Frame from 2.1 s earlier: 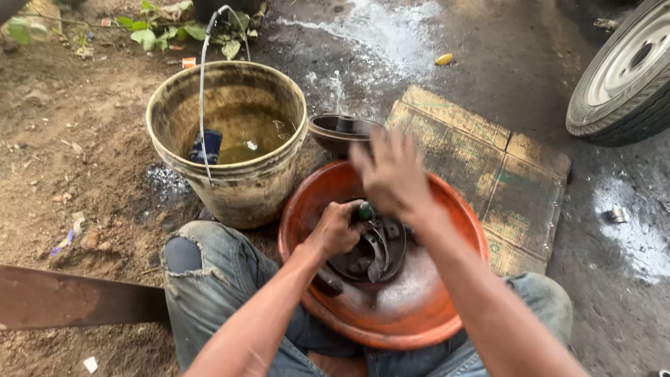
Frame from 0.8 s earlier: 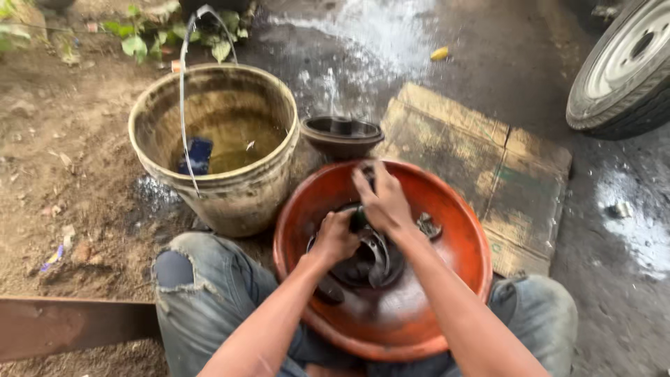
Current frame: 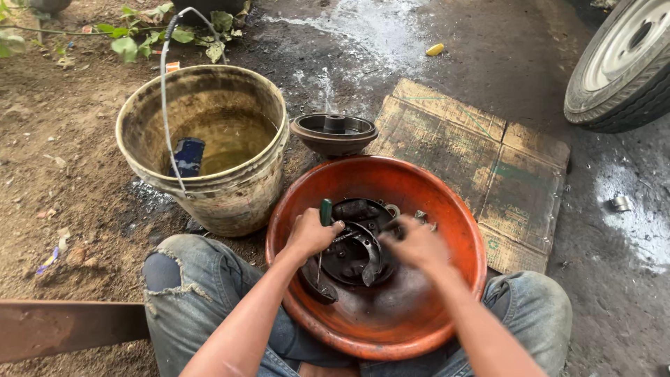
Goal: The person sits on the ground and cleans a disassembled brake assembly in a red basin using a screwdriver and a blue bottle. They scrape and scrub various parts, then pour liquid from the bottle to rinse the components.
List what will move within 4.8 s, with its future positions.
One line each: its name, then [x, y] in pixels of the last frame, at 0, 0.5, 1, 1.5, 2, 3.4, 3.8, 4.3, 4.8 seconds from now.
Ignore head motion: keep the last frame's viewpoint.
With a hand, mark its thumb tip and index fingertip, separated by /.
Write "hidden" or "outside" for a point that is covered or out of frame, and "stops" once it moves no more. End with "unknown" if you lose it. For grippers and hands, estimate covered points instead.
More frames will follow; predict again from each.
green-handled screwdriver: [323, 232] [345, 206] [342, 214] [329, 227] [396, 225] [407, 218] [417, 218] [416, 214] [413, 221]
curved brake shoe: [316, 285] [316, 285] [316, 285] [316, 285] [310, 282] [301, 264] [310, 271] [295, 263] [302, 263]
curved brake shoe: [373, 254] [373, 254] [373, 254] [373, 254] [373, 254] [400, 252] [402, 250] [404, 246] [402, 252]
left hand: [341, 226]/[326, 233] [358, 211]/[346, 199] [349, 223]/[336, 208] [336, 209]/[335, 216] [340, 230]/[329, 222] [335, 233]/[329, 229] [341, 231]/[338, 222] [334, 231]/[325, 216] [335, 226]/[332, 218]
right hand: [380, 239]/[392, 228] [540, 265]/[558, 270] [539, 252]/[557, 253] [433, 210]/[431, 201] [382, 225]/[380, 229] [393, 225]/[393, 228] [398, 219]/[393, 219] stops

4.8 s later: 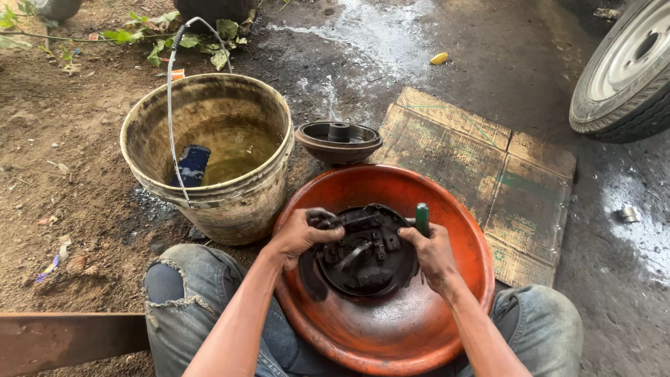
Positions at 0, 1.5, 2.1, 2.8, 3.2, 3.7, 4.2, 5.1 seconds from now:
green-handled screwdriver: [422, 230] [373, 238] [427, 239] [404, 238] [377, 241] [401, 242] [415, 114] [400, 181]
curved brake shoe: [309, 272] [316, 287] [321, 264] [344, 263] [341, 262] [357, 244] [381, 112] [323, 102]
curved brake shoe: [409, 262] [400, 280] [408, 264] [384, 239] [364, 248] [377, 234] [393, 116] [369, 102]
left hand: [342, 235]/[339, 227] [345, 231]/[346, 245] [317, 206]/[320, 221] [338, 232]/[339, 237] [338, 229]/[346, 233] [331, 214]/[334, 228] [347, 85]/[345, 97] [351, 153]/[348, 151]
right hand: [401, 230]/[398, 228] [361, 252]/[362, 240] [413, 252]/[429, 242] [388, 258]/[391, 256] [357, 276]/[362, 244] [373, 257]/[377, 247] [394, 110]/[386, 115] [390, 186]/[395, 184]

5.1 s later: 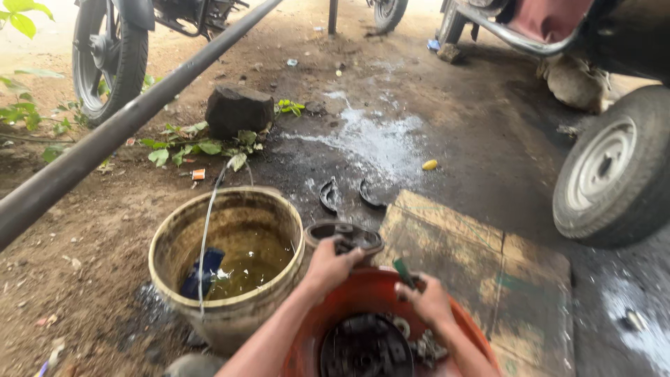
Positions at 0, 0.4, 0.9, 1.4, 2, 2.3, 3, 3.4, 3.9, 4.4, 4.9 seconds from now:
green-handled screwdriver: [406, 279] [400, 371] [393, 365] [395, 362] [402, 363] [409, 361] [409, 355] [400, 361] [400, 357] [409, 360] [412, 369]
flat metal brake strut: hidden hidden hidden [369, 375] [373, 366] [382, 358] [386, 355] [378, 359] stops
small metal brake spring: hidden hidden hidden [335, 376] [339, 350] [329, 330] [353, 372] [353, 369] [353, 354] [355, 349] [329, 321]
left hand: [358, 255]/[355, 250] outside/[349, 363] outside/[336, 376] [351, 365]/[351, 364] [356, 367]/[353, 342] [335, 335]/[332, 327] [364, 361]/[360, 353] [363, 357]/[363, 357] [360, 351]/[355, 342] [359, 345]/[353, 336] [333, 320]/[323, 307]
right hand: [396, 285]/[401, 281] outside/[407, 356] [397, 376]/[401, 353] outside/[386, 366] outside/[391, 365] [396, 376]/[397, 363] [401, 374]/[400, 359] outside/[391, 370] [386, 375]/[390, 373] [385, 367]/[390, 361] [387, 368]/[390, 367]

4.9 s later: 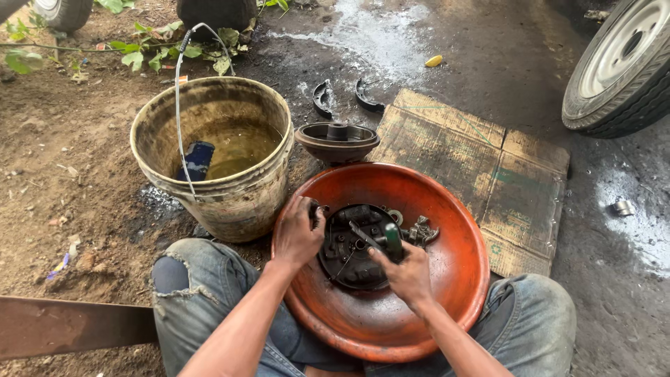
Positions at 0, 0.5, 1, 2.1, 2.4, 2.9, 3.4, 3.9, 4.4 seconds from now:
green-handled screwdriver: [395, 247] [432, 221] [389, 232] [384, 233] [388, 228] [393, 230] [399, 235] [389, 237] [389, 233]
flat metal brake strut: [364, 236] [412, 214] hidden [404, 216] stops
small metal brake spring: [317, 208] [313, 192] [325, 229] [362, 237] stops
left hand: [321, 206]/[311, 196] [316, 193]/[320, 192] [329, 219]/[328, 217] [360, 240]/[359, 228] stops
right hand: [372, 246]/[375, 248] [413, 225]/[424, 224] [372, 242]/[383, 239] [372, 241]/[376, 245] [371, 242]/[374, 229] [371, 243]/[373, 233] [373, 235]/[379, 236] [373, 234]/[374, 232] [370, 237]/[372, 231]

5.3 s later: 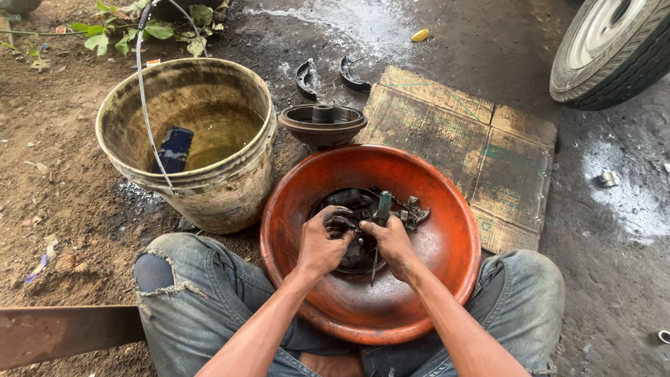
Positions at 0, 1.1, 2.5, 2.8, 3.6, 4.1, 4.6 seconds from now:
green-handled screwdriver: [381, 222] [381, 222] [383, 226] [382, 226] [402, 220] [404, 226] [421, 210]
round black brake backing plate: [354, 230] [354, 230] [354, 230] [354, 230] [354, 230] [353, 231] [368, 194]
small metal brake spring: [355, 227] [355, 228] [355, 230] [354, 228] [315, 204] hidden hidden
left hand: [352, 231]/[350, 214] [352, 231]/[352, 216] [351, 233]/[352, 221] [352, 232]/[352, 221] [322, 207]/[309, 194] [346, 215]/[332, 196] [341, 209]/[354, 182]
right hand: [365, 222]/[363, 221] [367, 222]/[366, 222] [363, 226]/[362, 221] [363, 225]/[362, 221] [392, 224]/[405, 218] [394, 229]/[402, 217] [410, 207]/[417, 206]

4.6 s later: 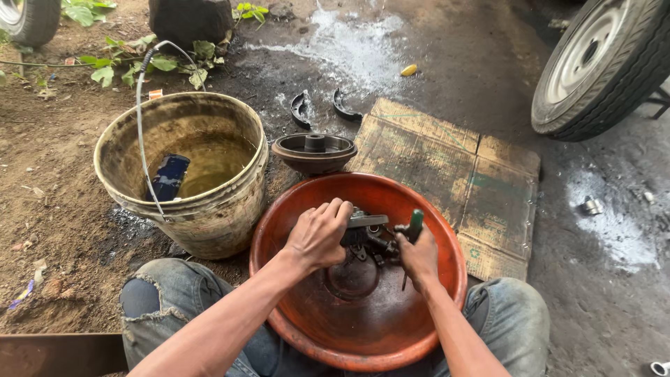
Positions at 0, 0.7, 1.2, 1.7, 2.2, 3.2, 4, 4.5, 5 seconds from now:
green-handled screwdriver: [412, 237] [410, 235] [378, 264] [403, 232] [361, 268] [343, 269] [327, 263] [348, 250] [365, 267]
round black brake backing plate: [356, 223] [329, 257] [323, 278] [328, 282] [323, 285] [323, 283] [317, 284] [330, 277] [328, 282]
left hand: [331, 237]/[343, 211] [323, 247]/[299, 227] [314, 259]/[292, 245] [320, 267]/[295, 256] [322, 266]/[295, 257] [317, 265]/[299, 261] [317, 262]/[300, 258] [325, 260]/[313, 249] [321, 271]/[301, 263]
right hand: [401, 234]/[408, 232] [402, 241]/[407, 236] [389, 275]/[381, 272] [387, 236]/[383, 239] [366, 283]/[361, 259] [350, 278]/[349, 264] [333, 278]/[334, 266] [351, 265]/[357, 254] [367, 277]/[367, 264]

